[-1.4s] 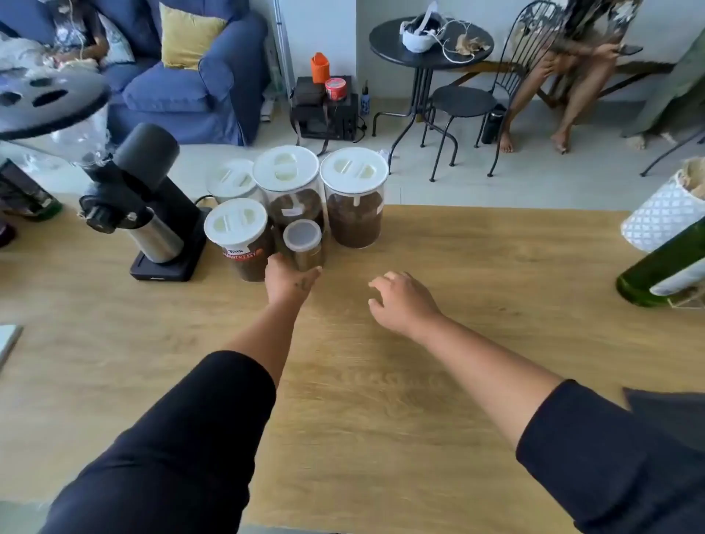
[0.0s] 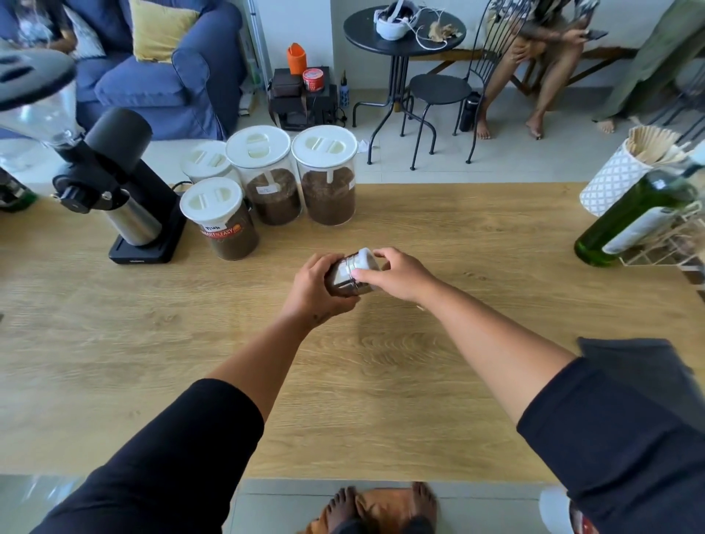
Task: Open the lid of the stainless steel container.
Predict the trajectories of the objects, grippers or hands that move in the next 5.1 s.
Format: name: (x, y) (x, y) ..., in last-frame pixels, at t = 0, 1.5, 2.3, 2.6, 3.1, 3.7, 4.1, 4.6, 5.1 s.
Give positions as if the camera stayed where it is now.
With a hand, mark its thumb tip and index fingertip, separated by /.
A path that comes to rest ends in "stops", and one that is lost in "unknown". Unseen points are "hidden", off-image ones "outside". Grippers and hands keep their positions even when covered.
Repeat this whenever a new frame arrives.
stainless steel shaker cup: (344, 277) (395, 351) (399, 325) (401, 326) (396, 324) (393, 314) (384, 330) (377, 329) (368, 315)
steel shaker lid with plastic cap: (366, 265) (416, 322) (417, 306) (421, 307) (415, 305) (410, 290) (402, 310) (402, 316) (399, 308)
left hand: (356, 302)/(341, 257) (391, 362)/(408, 348) (400, 346)/(392, 314) (400, 350)/(392, 318) (394, 347)/(386, 314) (403, 337)/(389, 311) (391, 353)/(385, 319) (379, 356)/(379, 322) (367, 342)/(367, 308)
right hand: (351, 269)/(371, 250) (388, 306)/(388, 307) (394, 284)/(403, 296) (395, 287)/(407, 303) (397, 283)/(399, 298) (388, 268)/(392, 276) (389, 306)/(371, 279) (395, 322)/(385, 285) (384, 319)/(377, 282)

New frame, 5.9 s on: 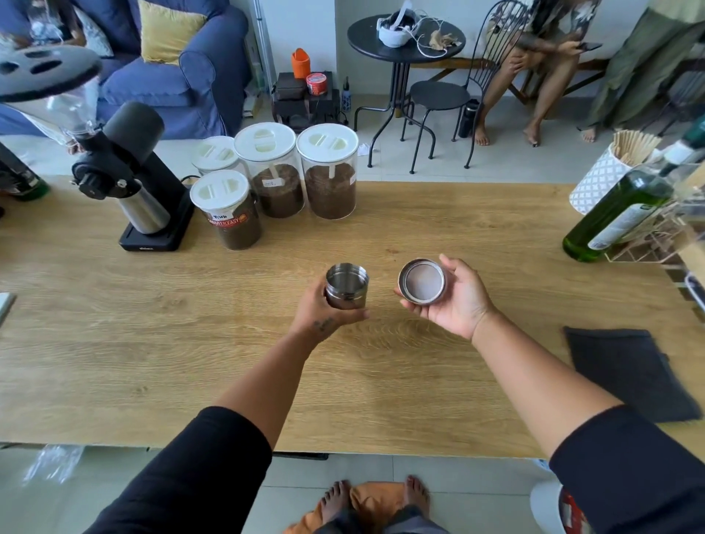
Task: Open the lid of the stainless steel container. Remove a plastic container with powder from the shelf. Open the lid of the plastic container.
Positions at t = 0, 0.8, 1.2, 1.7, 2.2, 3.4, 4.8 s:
steel shaker lid with plastic cap: (422, 282) (406, 299) (405, 301) (407, 309) stops
clear plastic container of brown powder: hidden hidden hidden outside outside outside (429, 324)
round white plastic lid: hidden hidden hidden hidden outside hidden (450, 305)
left hand: (373, 318)/(348, 276) (371, 315)/(338, 281) (368, 308)/(322, 268) (447, 235)/(451, 222) outside outside (453, 367)/(437, 287)
right hand: (431, 260)/(408, 267) (393, 306)/(413, 283) (395, 319)/(416, 274) (555, 266)/(559, 254) outside outside (486, 354)/(494, 296)

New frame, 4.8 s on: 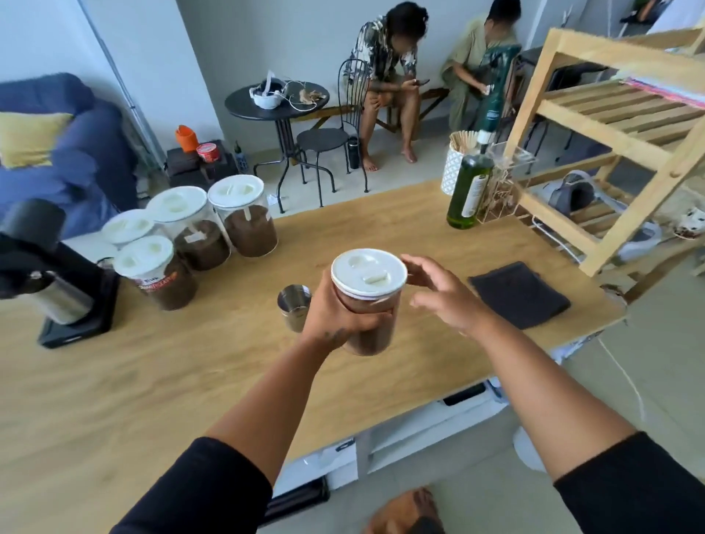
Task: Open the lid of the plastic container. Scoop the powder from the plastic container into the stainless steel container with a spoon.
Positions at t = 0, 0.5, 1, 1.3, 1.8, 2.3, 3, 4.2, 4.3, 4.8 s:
clear plastic container of brown powder: (369, 312) (340, 372) (332, 372) (333, 372) (319, 353) (296, 361) (296, 360) (285, 354) (283, 353) (268, 345)
round white plastic lid: (368, 273) (346, 346) (326, 348) (329, 350) (361, 278) (389, 289) (380, 294) (389, 291) stops
small white plastic spoon: hidden hidden hidden hidden (316, 356) (296, 361) (291, 364) (282, 353) (280, 351) (289, 338)
left hand: (387, 319)/(357, 268) (356, 391)/(338, 321) (360, 390)/(313, 339) (362, 386)/(310, 345) (348, 376)/(300, 339) (330, 373)/(275, 342) (329, 381)/(274, 342) (312, 367)/(254, 339) (308, 368)/(249, 339) (294, 362)/(229, 340)
right hand: (407, 300)/(399, 260) (351, 360)/(356, 337) (313, 357)/(330, 335) (318, 362)/(331, 337) (359, 269)/(349, 277) (395, 307)/(391, 294) (375, 284)/(366, 274) (285, 346)/(277, 344) (287, 345)/(278, 343) (308, 322)/(306, 326)

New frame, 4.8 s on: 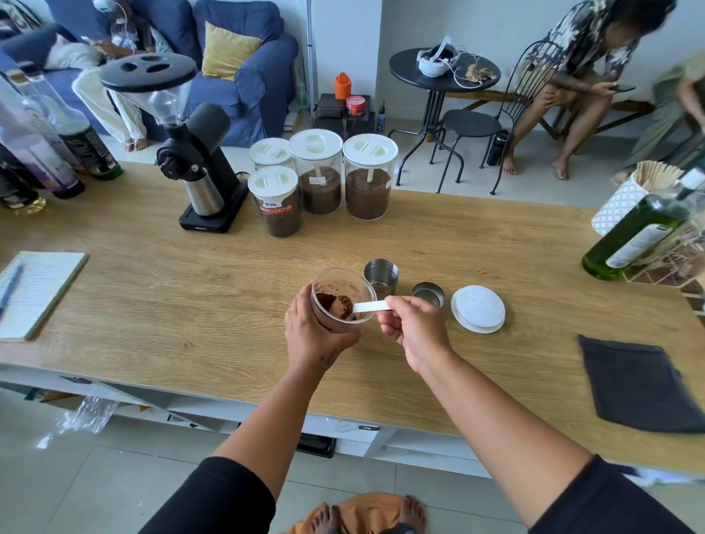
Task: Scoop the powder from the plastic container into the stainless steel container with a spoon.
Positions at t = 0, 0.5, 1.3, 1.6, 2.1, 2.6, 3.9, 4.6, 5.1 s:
clear plastic container of brown powder: (340, 303) (339, 298) (331, 285) (332, 271) (343, 252) (354, 253) stops
small white plastic spoon: (363, 307) (370, 301) (401, 266) (391, 276) (402, 248) (365, 256) (380, 263) (385, 253) (385, 260)
left hand: (359, 332)/(312, 283) (358, 327)/(311, 278) (347, 314)/(304, 266) (343, 301)/(310, 249) (345, 284)/(331, 224) (354, 283)/(347, 224) (354, 292)/(349, 227) stops
right hand: (387, 301)/(384, 304) (393, 297)/(390, 300) (423, 261)/(419, 263) (401, 281)/(395, 274) (429, 257)/(427, 251) (373, 254)/(371, 261) (399, 260)/(388, 259) (408, 254)/(397, 249) (405, 255)/(394, 255)

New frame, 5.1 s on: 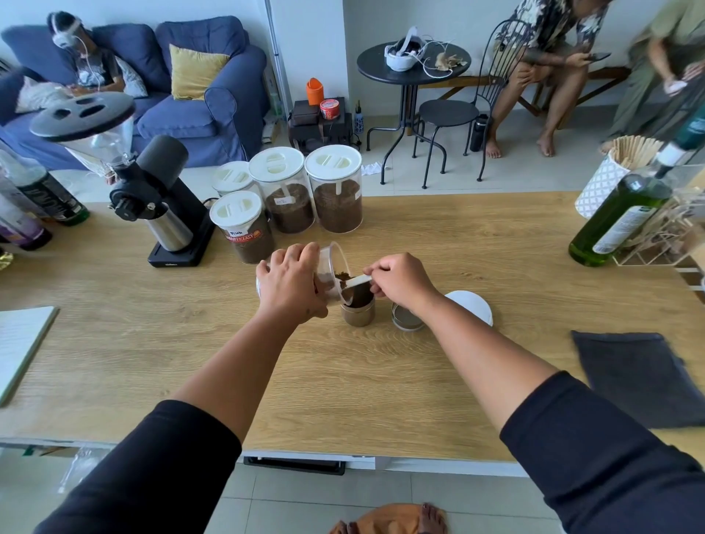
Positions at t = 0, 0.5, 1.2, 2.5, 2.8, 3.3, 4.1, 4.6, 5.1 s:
small white plastic spoon: (356, 281) (353, 269) (363, 280) (374, 280) (342, 280) (354, 283) (364, 270) (355, 279) (373, 277)
right hand: (377, 272)/(364, 275) (379, 269)/(365, 265) (385, 269)/(375, 273) (402, 271)/(386, 271) (358, 277)/(345, 275) (372, 272)/(359, 277) (386, 257)/(378, 266) (376, 271)/(362, 272) (401, 266)/(386, 268)

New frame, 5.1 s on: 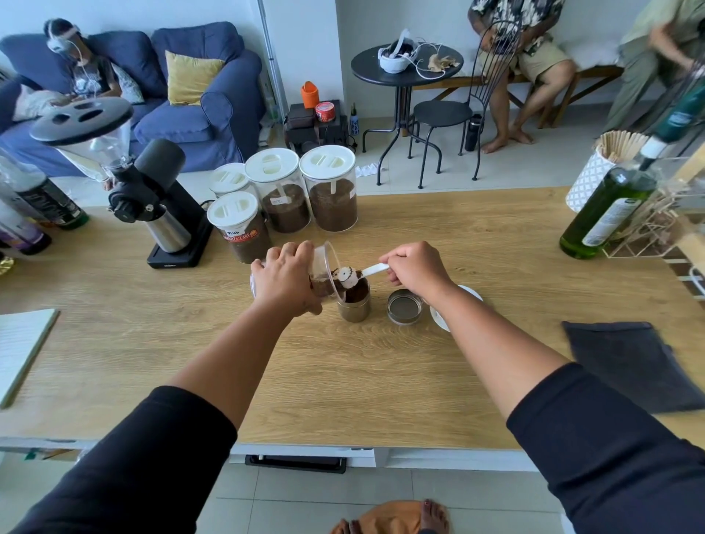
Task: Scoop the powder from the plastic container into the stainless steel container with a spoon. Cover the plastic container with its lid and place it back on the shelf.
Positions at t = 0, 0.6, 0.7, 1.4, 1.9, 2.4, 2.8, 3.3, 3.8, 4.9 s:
clear plastic container of brown powder: (317, 274) (294, 296) (290, 307) (302, 327) (366, 345) (397, 351) (398, 358) stops
round white plastic lid: (457, 308) (457, 308) (457, 308) (457, 308) (457, 308) (457, 309) (453, 303) (451, 296) (404, 350) (398, 339)
small white plastic spoon: (367, 272) (366, 291) (365, 292) (367, 263) (362, 350) (400, 351) (400, 354) (400, 354) hidden hidden
left hand: (322, 312)/(309, 248) (314, 325)/(274, 274) (316, 328)/(274, 285) (329, 358)/(287, 309) (386, 383)/(355, 325) (415, 392)/(385, 324) (358, 381)/(365, 338) (374, 316)/(376, 327) (366, 332)/(376, 339) (376, 326)/(374, 323)
right hand: (394, 261)/(379, 262) (389, 280)/(377, 283) (392, 286)/(379, 285) (400, 257)/(385, 255) (370, 328)/(366, 336) (445, 302)/(452, 276) (436, 317)/(457, 271) (434, 310)/(483, 250) (388, 384)/(439, 341) (427, 331)/(427, 323)

